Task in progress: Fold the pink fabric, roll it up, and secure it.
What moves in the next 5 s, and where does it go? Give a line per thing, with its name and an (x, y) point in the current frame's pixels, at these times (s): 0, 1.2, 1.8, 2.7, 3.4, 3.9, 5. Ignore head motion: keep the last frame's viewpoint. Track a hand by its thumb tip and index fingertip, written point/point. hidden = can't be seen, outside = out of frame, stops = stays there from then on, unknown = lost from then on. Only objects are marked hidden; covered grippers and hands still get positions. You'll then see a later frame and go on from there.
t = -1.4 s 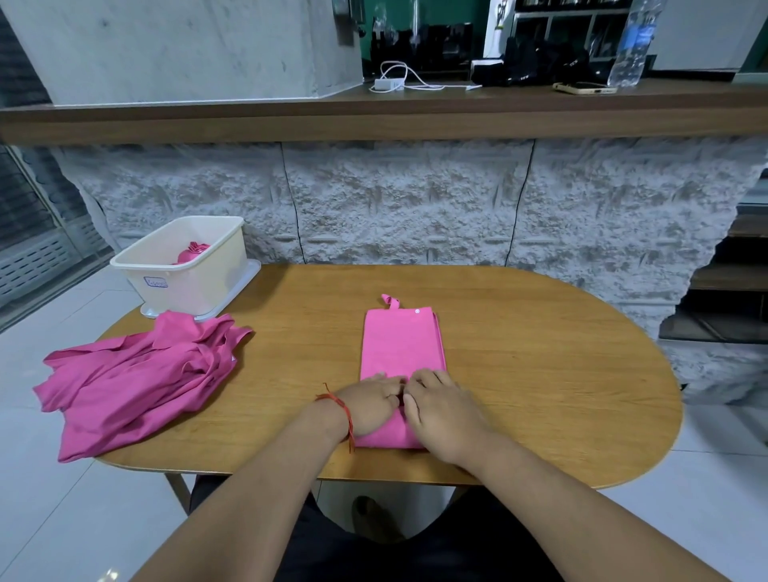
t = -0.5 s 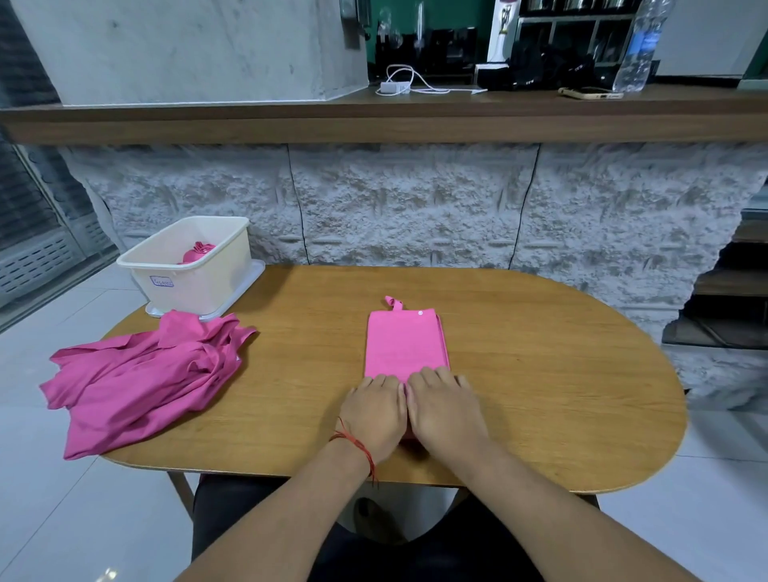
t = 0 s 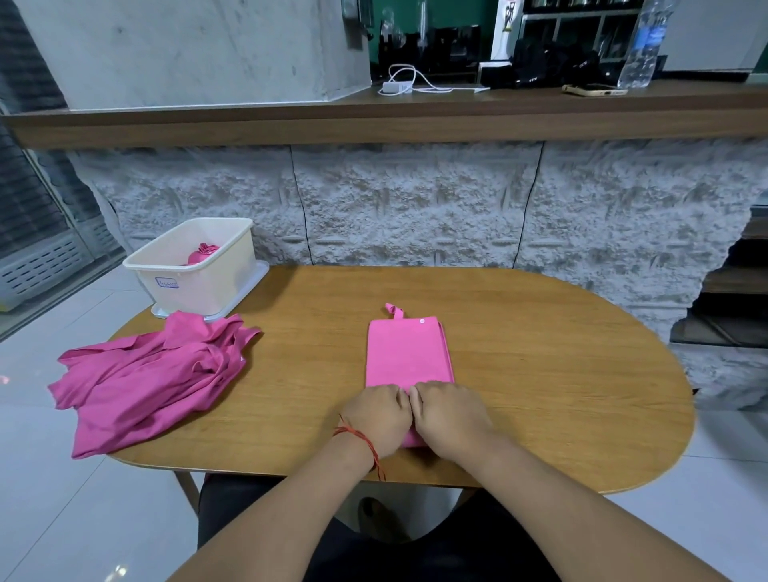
folded pink fabric with strap: (409, 372) (412, 371) (410, 386) (407, 393) (411, 385) (415, 399) (412, 392)
left hand: (400, 389)/(396, 417) (398, 402)/(395, 415) (397, 397)/(399, 419) (366, 378)/(380, 369) (388, 372)/(388, 397) (395, 383)/(397, 401) (392, 375)/(393, 384)
right hand: (412, 388)/(421, 410) (414, 384)/(424, 407) (414, 402)/(420, 412) (411, 382)/(413, 404) (411, 393)/(422, 396) (415, 390)/(423, 415) (430, 369)/(433, 393)

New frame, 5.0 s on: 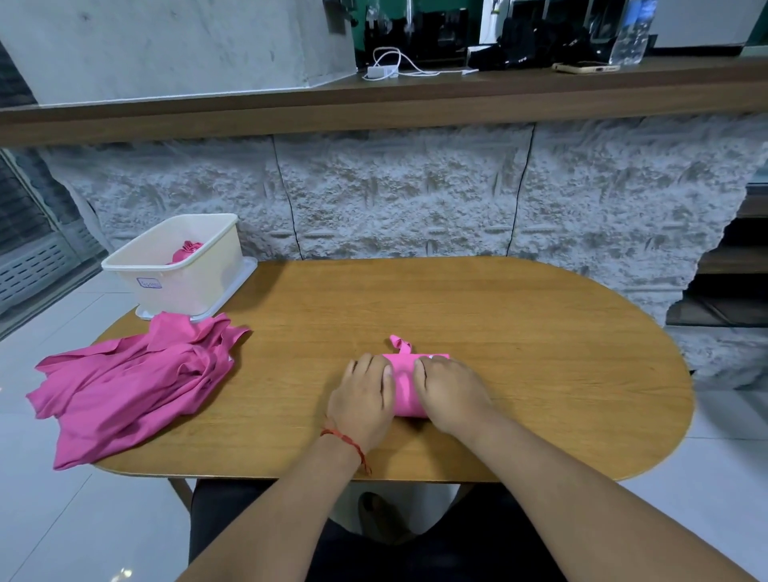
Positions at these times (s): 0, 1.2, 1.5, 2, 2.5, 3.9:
folded pink fabric with strap: (406, 386) (401, 422) (402, 414) (398, 403) (392, 386) (435, 407)
left hand: (384, 370)/(386, 379) (379, 391)/(388, 405) (378, 387)/(387, 392) (379, 364)/(379, 395) (393, 368)/(385, 366) (414, 393)/(414, 403)
right hand: (424, 362)/(427, 386) (411, 399)/(417, 408) (404, 374)/(411, 400) (394, 431)/(404, 381) (395, 419)/(409, 384) (416, 384)/(392, 390)

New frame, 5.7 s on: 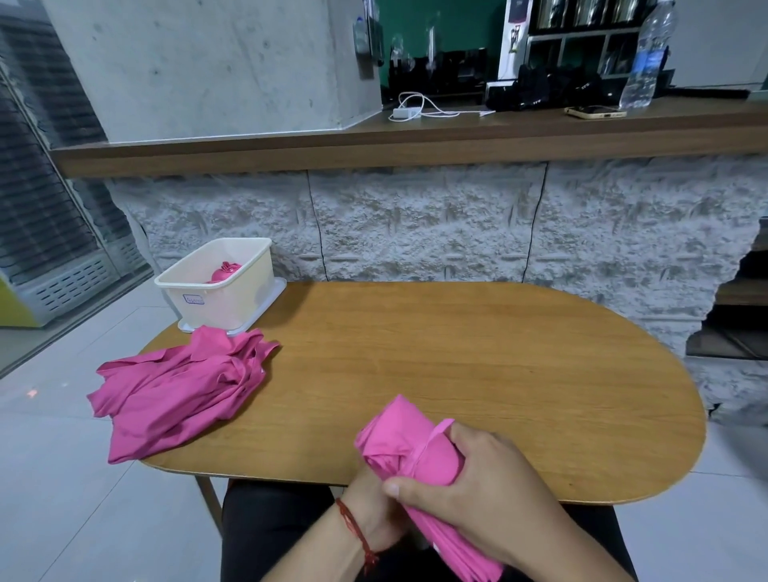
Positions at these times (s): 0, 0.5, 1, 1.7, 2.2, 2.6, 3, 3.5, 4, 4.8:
folded pink fabric with strap: (422, 470) (432, 443) (409, 489) (401, 474) (388, 466) (411, 434) (417, 428) (360, 370) (283, 279) (200, 256)
right hand: (385, 494)/(429, 468) (405, 434)/(440, 414) (410, 418)/(396, 440) (428, 439)/(431, 463) (394, 417)/(364, 409) (387, 444)/(394, 398) (383, 440)/(395, 396) (346, 404)/(353, 342) (285, 267)/(288, 263) (190, 253)/(192, 235)

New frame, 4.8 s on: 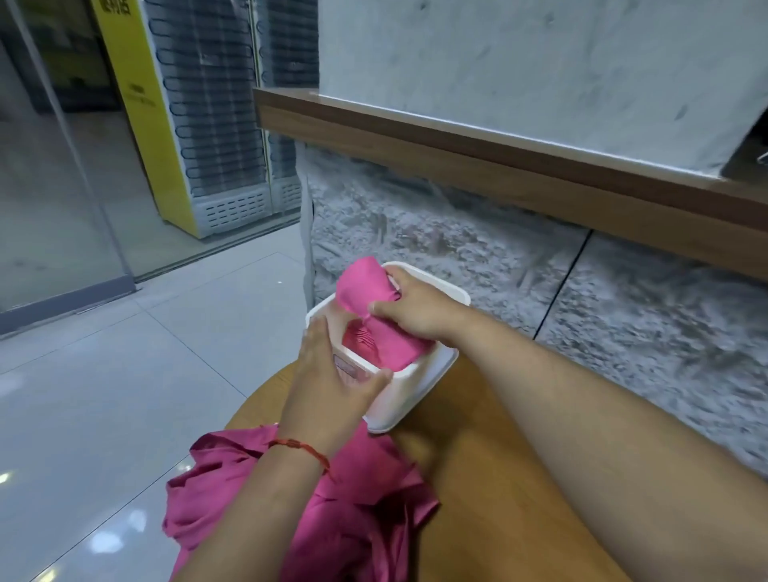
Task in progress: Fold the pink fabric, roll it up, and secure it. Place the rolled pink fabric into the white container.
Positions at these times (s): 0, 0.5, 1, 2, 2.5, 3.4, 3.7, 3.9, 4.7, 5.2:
folded pink fabric with strap: (379, 314) (354, 344) (362, 349) (391, 369) hidden hidden hidden hidden hidden hidden
large loose pink fabric: (318, 510) (318, 510) (318, 510) (305, 533) outside hidden hidden hidden hidden hidden
left hand: (390, 368)/(337, 315) (392, 374)/(318, 317) (392, 375)/(324, 322) (379, 519)/(311, 456) outside unknown
right hand: (368, 306)/(379, 269) (361, 366)/(349, 335) (391, 367)/(345, 341) (440, 441)/(424, 426) outside unknown

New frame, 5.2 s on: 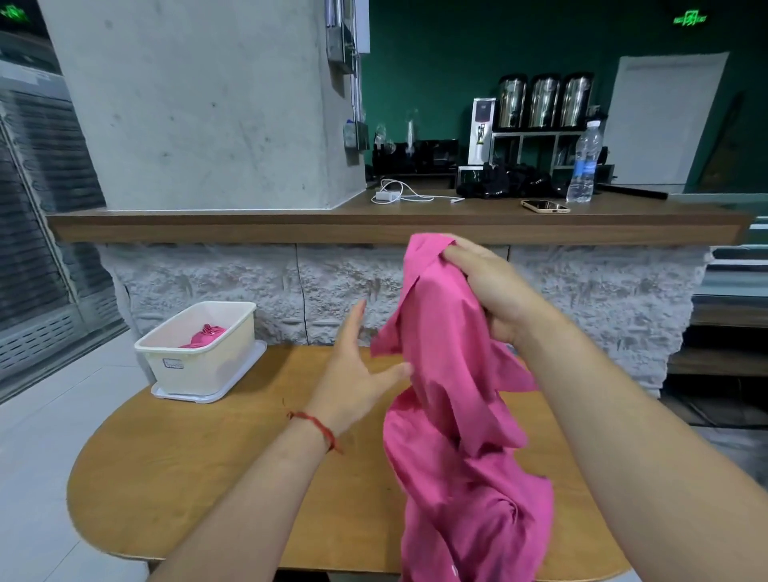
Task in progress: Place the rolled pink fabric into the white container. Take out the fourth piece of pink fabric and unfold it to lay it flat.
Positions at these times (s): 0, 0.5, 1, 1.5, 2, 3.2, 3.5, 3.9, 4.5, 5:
large loose pink fabric: (462, 426) (440, 426) (398, 387) (400, 401) (402, 417) (399, 426) (404, 422) (404, 429) stops
left hand: (416, 367)/(370, 303) (363, 314)/(361, 322) (239, 241)/(247, 243) (227, 281)/(225, 292) (273, 336)/(276, 341) (344, 360)/(319, 348) (352, 355)/(339, 345) (385, 374)/(369, 359) (380, 373)/(363, 355) (380, 371)/(362, 354)
right hand: (442, 251)/(420, 241) (492, 356)/(491, 338) (516, 246)/(514, 245) (544, 310)/(529, 312) (516, 323)/(513, 319) (459, 375)/(462, 362) (491, 356)/(492, 350) (519, 370)/(528, 366) (507, 361)/(529, 355) (459, 379)/(465, 363)

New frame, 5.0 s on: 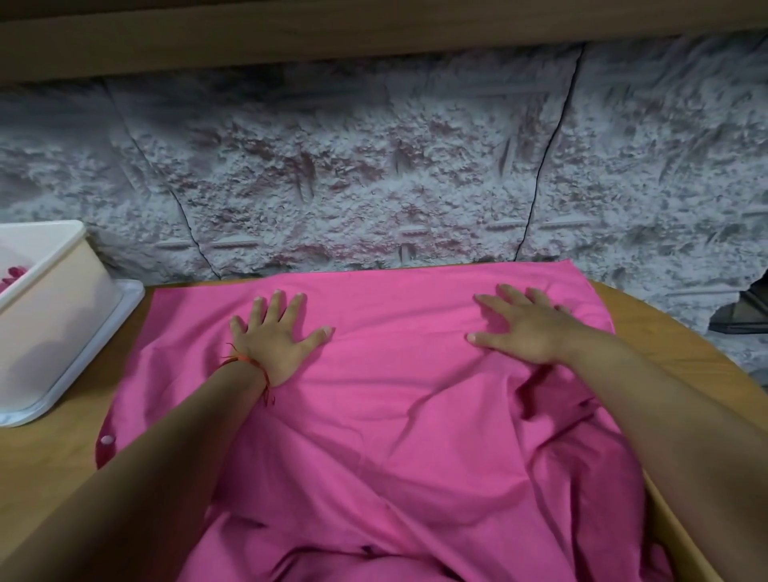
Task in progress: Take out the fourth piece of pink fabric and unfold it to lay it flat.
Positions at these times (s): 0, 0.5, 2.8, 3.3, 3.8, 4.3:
large loose pink fabric: (384, 426) (391, 443) outside outside outside outside
left hand: (330, 328)/(301, 294) (312, 329)/(300, 300) unknown
right hand: (467, 334)/(473, 296) (482, 334)/(495, 303) outside outside outside/(710, 480) outside

